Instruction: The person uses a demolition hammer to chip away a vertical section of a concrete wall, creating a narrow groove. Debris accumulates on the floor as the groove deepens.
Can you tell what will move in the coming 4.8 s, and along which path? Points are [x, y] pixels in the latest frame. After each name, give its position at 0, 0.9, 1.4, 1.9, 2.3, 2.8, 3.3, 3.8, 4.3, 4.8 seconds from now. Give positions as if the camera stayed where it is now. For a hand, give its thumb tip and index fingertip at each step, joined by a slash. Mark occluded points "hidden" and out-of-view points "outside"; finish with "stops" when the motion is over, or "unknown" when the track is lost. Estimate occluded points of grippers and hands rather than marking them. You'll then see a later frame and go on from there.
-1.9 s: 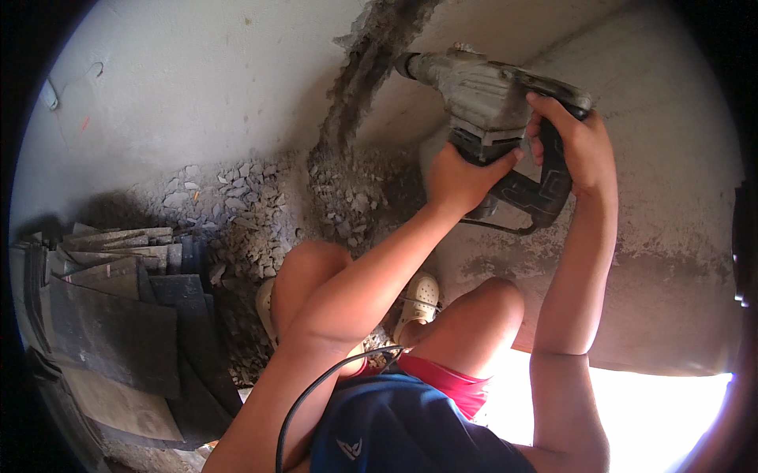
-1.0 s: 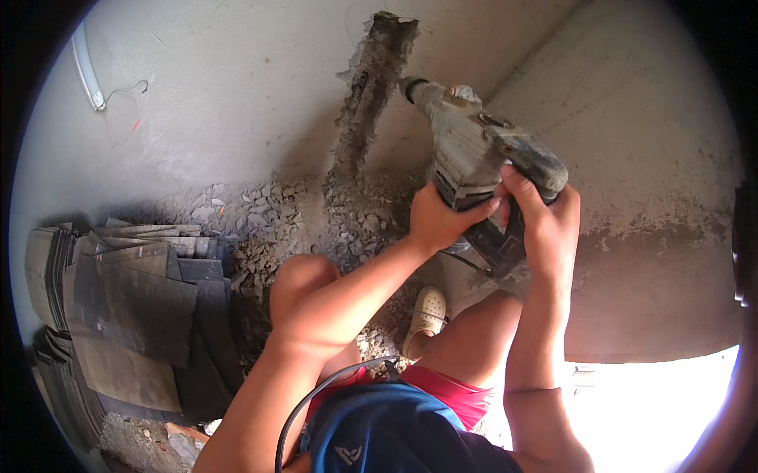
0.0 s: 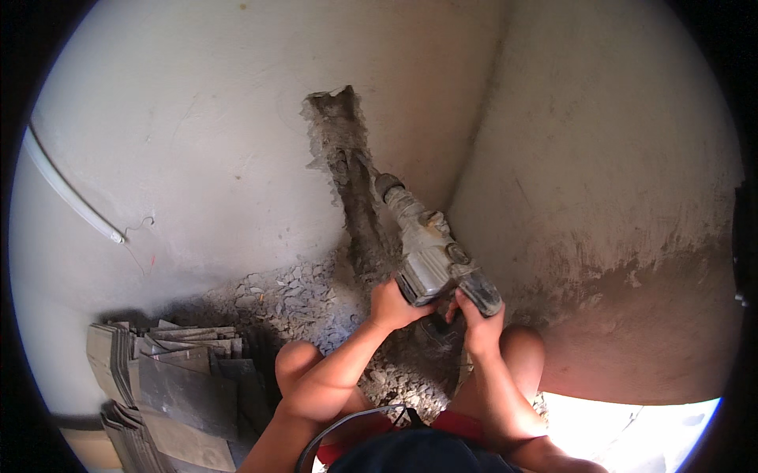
gray and black demolition hammer: [434, 260] [447, 254] [450, 270] [429, 268] [431, 267] [425, 271] [435, 282] [424, 272] [421, 199] [411, 163]
left hand: [434, 305]/[412, 277] [447, 290]/[412, 271] [455, 312]/[431, 290] [428, 311]/[406, 286] [427, 308]/[408, 283] [419, 311]/[396, 285] [431, 326]/[408, 302] [419, 313]/[399, 289] [451, 236]/[440, 225] [433, 173]/[426, 168]
right hand: [456, 292]/[455, 294] [483, 263]/[481, 266] [483, 302]/[478, 299] [461, 295]/[456, 292] [466, 290]/[462, 291] [457, 292]/[454, 292] [469, 315]/[464, 310] [460, 297]/[453, 295] [428, 172]/[443, 200] [376, 104]/[389, 124]

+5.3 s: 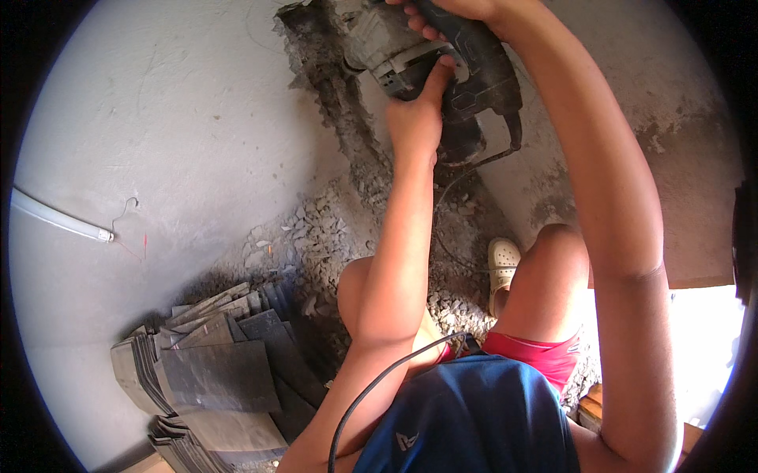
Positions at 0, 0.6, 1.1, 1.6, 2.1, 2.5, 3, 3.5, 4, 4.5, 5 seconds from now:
gray and black demolition hammer: [424, 53] [423, 69] [416, 96] [403, 116] [377, 78] [387, 83] [406, 90] [393, 76] [455, 127] [432, 142] [450, 131]
left hand: [448, 62]/[430, 67] [449, 76]/[431, 76] [449, 122]/[432, 122] [442, 145]/[426, 141] [389, 86]/[386, 84] [346, 44]/[355, 48] [355, 37]/[368, 38] [390, 70]/[381, 68] [466, 161]/[445, 161] [442, 178]/[429, 174] [469, 162]/[423, 163]
right hand: outside/[409, 14] [398, 11]/[412, 32] [425, 64]/[433, 87] [421, 83]/[427, 109] [288, 45]/[324, 61] [231, 44]/[268, 53] [235, 36]/[271, 47] [292, 39]/[324, 57] [498, 116]/[490, 127] [475, 136]/[467, 145] [496, 114]/[486, 122]

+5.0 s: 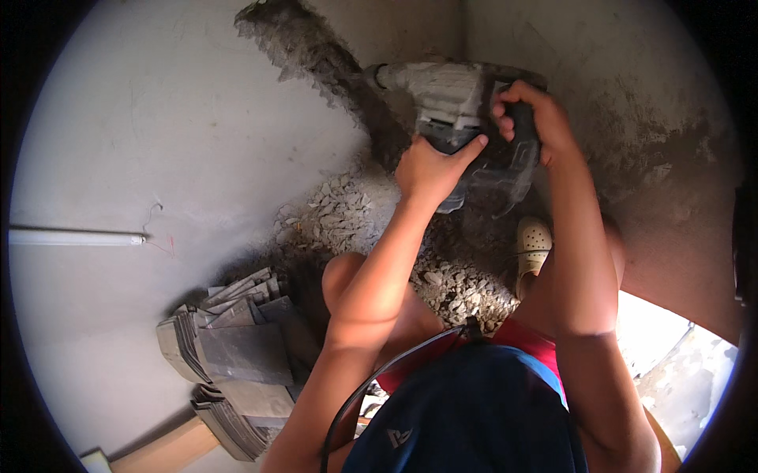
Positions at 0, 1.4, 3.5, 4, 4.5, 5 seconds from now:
gray and black demolition hammer: [456, 109] [439, 102] [372, 55] [456, 110] [447, 109] [449, 104]
left hand: [482, 144]/[435, 143] [456, 128]/[430, 136] [377, 57]/[388, 42] [480, 159]/[464, 147] [471, 151]/[457, 142] [480, 155]/[463, 144]
right hand: [507, 88]/[497, 98] [465, 73]/[467, 89] [251, 20]/[269, 27] [504, 101]/[498, 112] [495, 94]/[488, 108] [508, 86]/[500, 103]

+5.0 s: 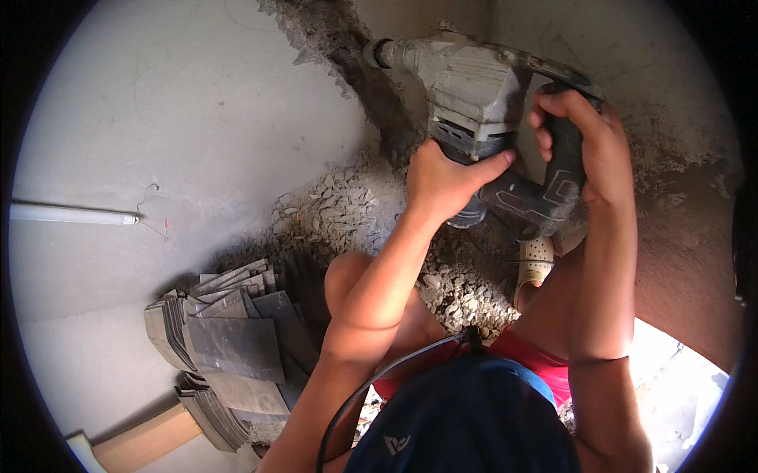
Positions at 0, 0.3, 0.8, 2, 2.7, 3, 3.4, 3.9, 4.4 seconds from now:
gray and black demolition hammer: [480, 104] [479, 103] [476, 95] [480, 77] [374, 15] outside outside [412, 39] [411, 36]
left hand: [504, 160]/[484, 147] [508, 163]/[491, 151] [501, 149]/[480, 144] [505, 112]/[468, 116] [407, 11]/[416, 22] outside/[385, 5] outside/[380, 3] [449, 52]/[446, 59] [485, 62]/[476, 74]
right hand: [547, 93]/[535, 109] [551, 100]/[538, 103] [546, 84]/[533, 99] [520, 47]/[519, 61] outside outside outside outside outside

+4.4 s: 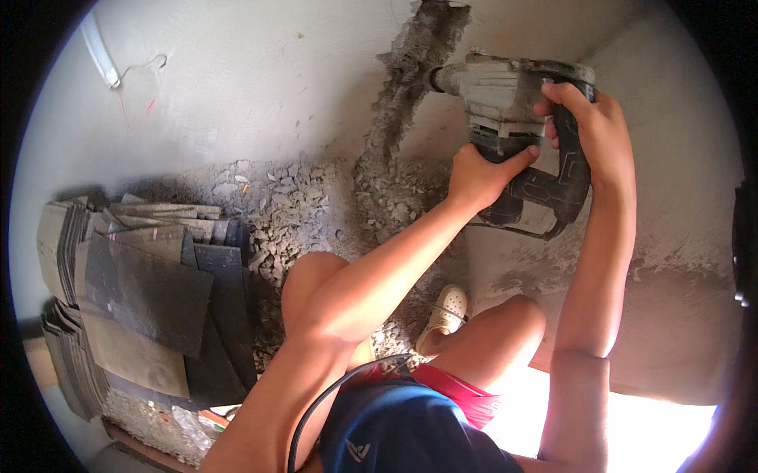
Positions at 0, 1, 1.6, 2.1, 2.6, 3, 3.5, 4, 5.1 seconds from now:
gray and black demolition hammer: [507, 112] [464, 196] [443, 203] [442, 196] [468, 187] [472, 195] [453, 198] [440, 201] [364, 145]
left hand: [530, 154]/[507, 155] [452, 232]/[427, 207] [425, 238]/[398, 207] [427, 236]/[403, 202] [458, 226]/[427, 202] [453, 241]/[425, 212] [434, 240]/[408, 207] [419, 237]/[395, 203] [387, 195]/[400, 185]
right hand: [548, 87]/[542, 98] [501, 217]/[490, 218] [474, 226]/[462, 230] [473, 219]/[463, 224] [503, 203]/[495, 205] [507, 227]/[498, 223] [483, 231]/[473, 230] [470, 229]/[459, 229] [280, 158]/[284, 152]

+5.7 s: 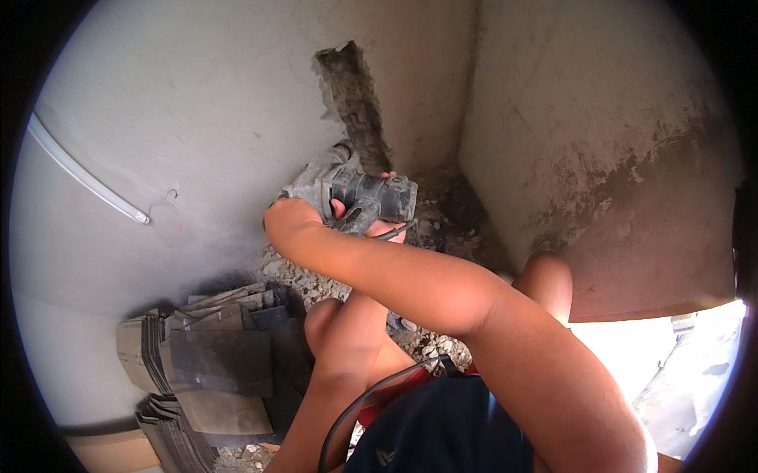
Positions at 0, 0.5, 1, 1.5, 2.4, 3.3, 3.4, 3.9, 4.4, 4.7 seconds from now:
gray and black demolition hammer: [339, 193] [333, 197] [331, 205] [334, 213] [330, 204] [334, 190] [337, 188] [430, 178] [426, 166] [417, 156]
left hand: [376, 226]/[387, 215] [374, 225]/[385, 215] [368, 232]/[379, 222] [366, 227]/[378, 217] [372, 237]/[383, 228] [382, 226]/[394, 217] [390, 214]/[401, 203] [454, 202]/[442, 200] [450, 195]/[432, 192] [446, 183]/[429, 185]
right hand: [282, 236]/[282, 231] [291, 260]/[287, 250] [292, 259]/[291, 247] [297, 276]/[294, 264] [288, 263]/[286, 251] [284, 245]/[290, 232] [295, 242]/[305, 224] [431, 174]/[431, 173] [443, 159]/[441, 154] [429, 144]/[433, 148]

